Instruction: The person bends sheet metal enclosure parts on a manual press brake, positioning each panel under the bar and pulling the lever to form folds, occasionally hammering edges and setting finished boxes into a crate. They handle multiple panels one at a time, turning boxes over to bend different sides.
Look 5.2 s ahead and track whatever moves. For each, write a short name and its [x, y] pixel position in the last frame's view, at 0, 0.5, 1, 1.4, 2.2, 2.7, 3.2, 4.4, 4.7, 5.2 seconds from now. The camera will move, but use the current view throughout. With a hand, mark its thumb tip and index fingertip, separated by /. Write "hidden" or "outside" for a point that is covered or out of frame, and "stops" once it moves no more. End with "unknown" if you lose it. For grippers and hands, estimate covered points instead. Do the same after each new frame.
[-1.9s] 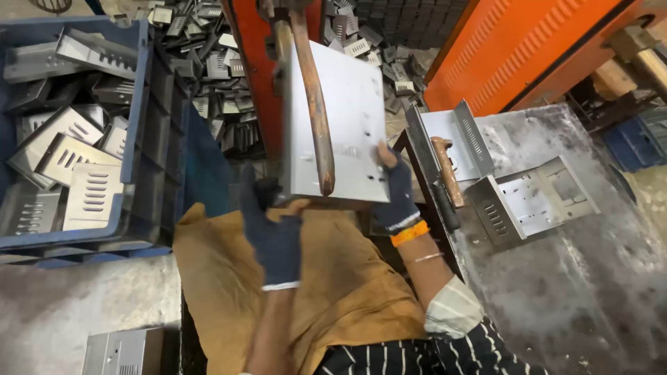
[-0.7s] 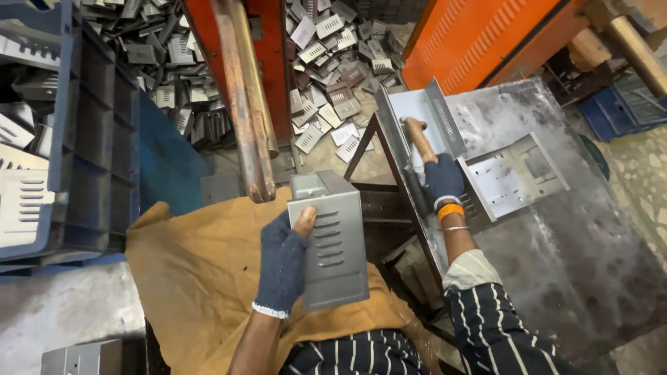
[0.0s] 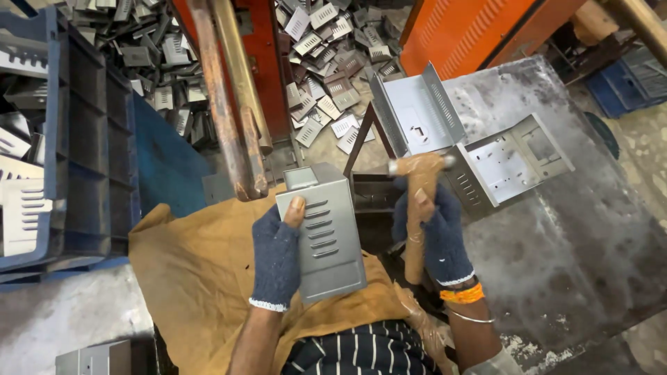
grey metal enclosure with louvered end: [321, 229] [339, 241] [290, 267] [202, 287] [200, 182] [181, 184] [150, 224] outside outside outside
wooden-handled hammer: [419, 208] [421, 191] [414, 136] stops
left hand: [299, 201]/[312, 206] [306, 205]/[319, 210] [297, 215]/[311, 222] [262, 249]/[255, 240] [256, 214]/[225, 140] [255, 201]/[224, 138] [129, 203]/[190, 164] [210, 167]/[188, 180] [209, 155]/[195, 170] [215, 166]/[202, 168]
right hand: [421, 195]/[404, 188] [407, 169]/[408, 168] [400, 161]/[412, 145] [289, 214]/[313, 225] [274, 165]/[300, 177] [263, 162]/[289, 171] [256, 191]/[279, 188] [255, 204]/[258, 138] [251, 204]/[259, 131] [266, 196]/[271, 141]

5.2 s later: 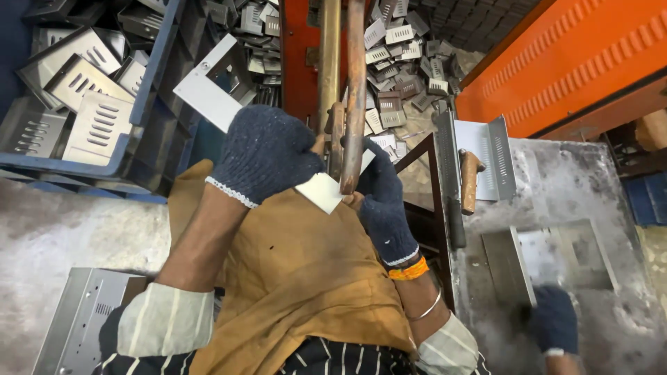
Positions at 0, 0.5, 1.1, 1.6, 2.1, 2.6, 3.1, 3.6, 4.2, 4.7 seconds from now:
grey metal enclosure with louvered end: [269, 133] [273, 156] [374, 304] [603, 255] [567, 268] [451, 344] [451, 344] [451, 344] hidden hidden
grey perforated metal enclosure body: [89, 318] [89, 318] [89, 318] [89, 318] [89, 318] [89, 318] outside [89, 232] [209, 178] [201, 174]
small louvered metal plate: [99, 128] [99, 128] [99, 128] [99, 128] [99, 128] [99, 128] [99, 128] [99, 128] [120, 125] [55, 85]
left hand: [317, 154]/[301, 151] [320, 152]/[308, 148] [366, 233]/[345, 247] [541, 325]/[558, 312] [433, 259]/[430, 252] [167, 281]/[143, 263] [91, 356]/[66, 353] [83, 248]/[33, 233] [124, 134]/[89, 122] [34, 70]/[24, 76]
right hand: [343, 195]/[361, 146] [361, 176]/[358, 145] [412, 248]/[399, 203] [595, 252]/[599, 273] [503, 229]/[513, 224] [214, 291]/[215, 282] [150, 348]/[133, 335] [209, 256]/[215, 216] [250, 222]/[273, 204] [241, 227]/[267, 220]

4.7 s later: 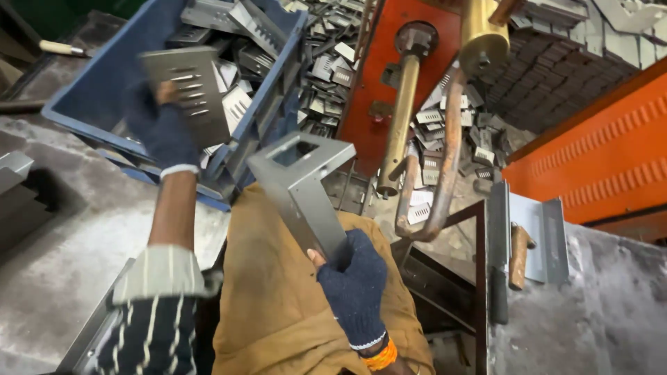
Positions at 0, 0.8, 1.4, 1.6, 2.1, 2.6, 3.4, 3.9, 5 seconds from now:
grey perforated metal enclosure body: [304, 198] [586, 236] [499, 236] [493, 239] [496, 251] [511, 251] [525, 204] [531, 196] [535, 218]
small louvered metal plate: [190, 96] [327, 233] [337, 233] [347, 238] [379, 238] [384, 237] [400, 190] [394, 186] [440, 272]
left hand: [183, 82]/[171, 85] [334, 230]/[359, 219] [327, 221]/[364, 228] [335, 216]/[369, 234] [368, 207]/[386, 224] [400, 260]/[376, 212] [426, 230]/[387, 167] [421, 229]/[378, 169] [403, 230]/[416, 213]
right hand: [311, 252]/[335, 250] [578, 264]/[573, 236] [495, 257]/[486, 234] [473, 265]/[474, 244] [453, 276]/[466, 250] [461, 271]/[464, 245] [465, 224]/[470, 203] [468, 229]/[479, 210] [523, 235]/[521, 202]

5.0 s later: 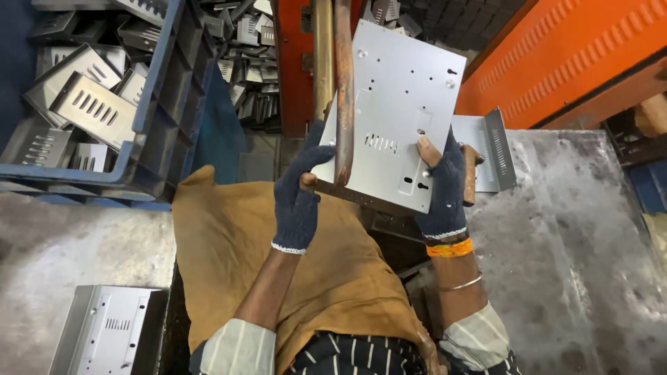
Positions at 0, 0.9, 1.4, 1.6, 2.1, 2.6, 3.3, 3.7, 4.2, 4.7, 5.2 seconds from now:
wooden-handled hammer: [469, 174] [469, 174] [469, 174] [469, 174] [469, 174] [469, 174] [481, 170] [474, 170] [475, 238] [466, 248] [468, 171]
grey perforated metal enclosure body: [394, 117] [378, 103] [364, 101] [356, 98] [331, 106] [359, 107] [372, 217] [376, 228] [380, 226] [384, 232] [355, 231]
small louvered metal plate: [365, 201] [392, 184] [371, 185] [356, 184] [350, 186] [344, 189] [363, 252] [376, 246] [378, 238] [382, 244] [346, 250]
left hand: [313, 171]/[328, 152] [365, 187]/[333, 144] [329, 190]/[306, 139] [307, 189]/[292, 144] [280, 198]/[269, 165] [316, 179]/[292, 149] [360, 211]/[357, 222] [365, 204]/[370, 214] [364, 199]/[370, 208] [368, 204]/[370, 221] [332, 204]/[337, 222]
right hand: [423, 142]/[422, 112] [420, 108]/[407, 102] [407, 109]/[396, 94] [394, 113]/[386, 97] [372, 129]/[368, 97] [397, 131]/[379, 123] [460, 179]/[478, 171] [464, 177]/[473, 183] [483, 223]/[471, 215] [455, 229]/[432, 218] [458, 178]/[473, 161]

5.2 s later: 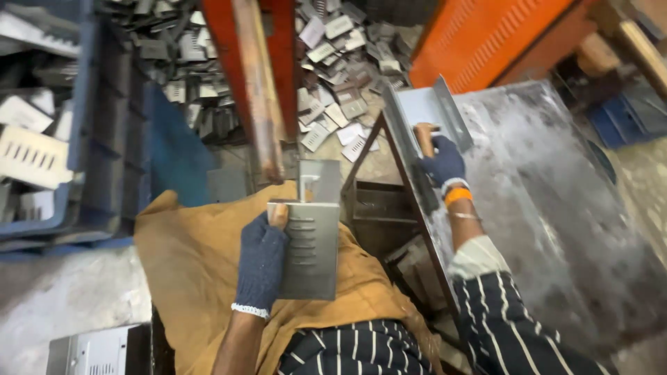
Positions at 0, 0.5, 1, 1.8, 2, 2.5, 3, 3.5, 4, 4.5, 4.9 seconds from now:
wooden-handled hammer: [427, 149] [422, 162] [422, 162] [422, 162] [422, 162] [422, 162] [422, 162] [422, 162] [422, 162] [429, 156] [437, 156]
grey perforated metal enclosure body: [311, 229] [292, 231] [302, 144] [300, 129] [296, 133] [210, 220] [150, 132] [155, 122] [176, 111] [188, 209] [244, 230]
small louvered metal plate: [304, 250] [265, 255] [255, 167] [254, 159] [249, 167] [309, 218] [281, 147] [285, 147] [292, 136] [298, 198] [321, 208]
left hand: [281, 206]/[293, 223] [264, 205]/[267, 214] [286, 184]/[255, 125] [277, 172]/[265, 124] [210, 148]/[255, 120] [248, 196]/[242, 216] [252, 136]/[231, 151] [257, 137]/[239, 151] [271, 132]/[254, 136] [273, 182]/[257, 200] [292, 206]/[283, 222]
right hand: [419, 158]/[431, 139] [310, 199]/[329, 216] [313, 126]/[337, 147] [310, 115]/[336, 137] [299, 121]/[327, 140] [352, 174]/[347, 157] [282, 184]/[301, 127] [287, 185]/[297, 130] [305, 138]/[304, 101] [419, 131]/[432, 121] [435, 155]/[448, 153]

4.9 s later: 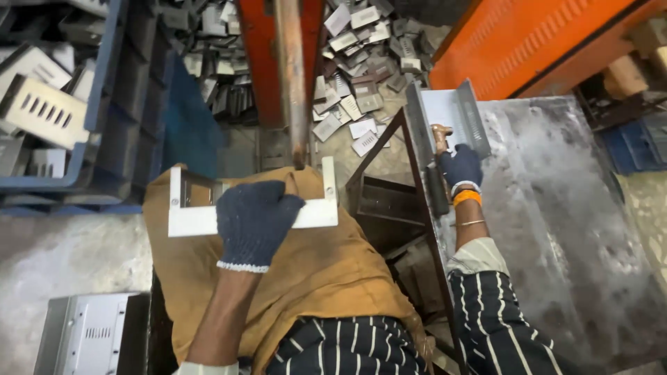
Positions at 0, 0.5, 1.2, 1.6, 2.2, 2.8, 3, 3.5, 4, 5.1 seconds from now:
wooden-handled hammer: [444, 151] [452, 146] [412, 228] [426, 193] [438, 160] [431, 169] [431, 169] [431, 169] [436, 155] [461, 154]
grey perforated metal enclosure body: [253, 203] [259, 205] [261, 205] [262, 206] [317, 204] [541, 203] [529, 195] [523, 187] stops
small louvered metal plate: [329, 190] [331, 184] [330, 176] [331, 180] [393, 188] [507, 213] [489, 187] [467, 197] [467, 197] hidden
black-handled metal file: [428, 158] [428, 158] [428, 158] [428, 158] [428, 158] [428, 158] [428, 158] [428, 158] [411, 155] [469, 121]
left hand: [298, 186]/[286, 202] [297, 185]/[284, 202] [302, 179]/[290, 200] [308, 192]/[292, 203] [353, 188]/[335, 206] [490, 236]/[495, 221] [461, 226]/[467, 216] [303, 203]/[310, 194] [249, 209]/[255, 200] [342, 208]/[346, 204]
right hand: [442, 150]/[456, 149] [446, 152]/[444, 156] [397, 212]/[392, 208] [415, 180]/[427, 161] [443, 168]/[450, 150] [548, 194]/[554, 210] [491, 194]/[506, 186] [342, 207]/[334, 195] [411, 179]/[441, 153] [465, 164]/[478, 166]

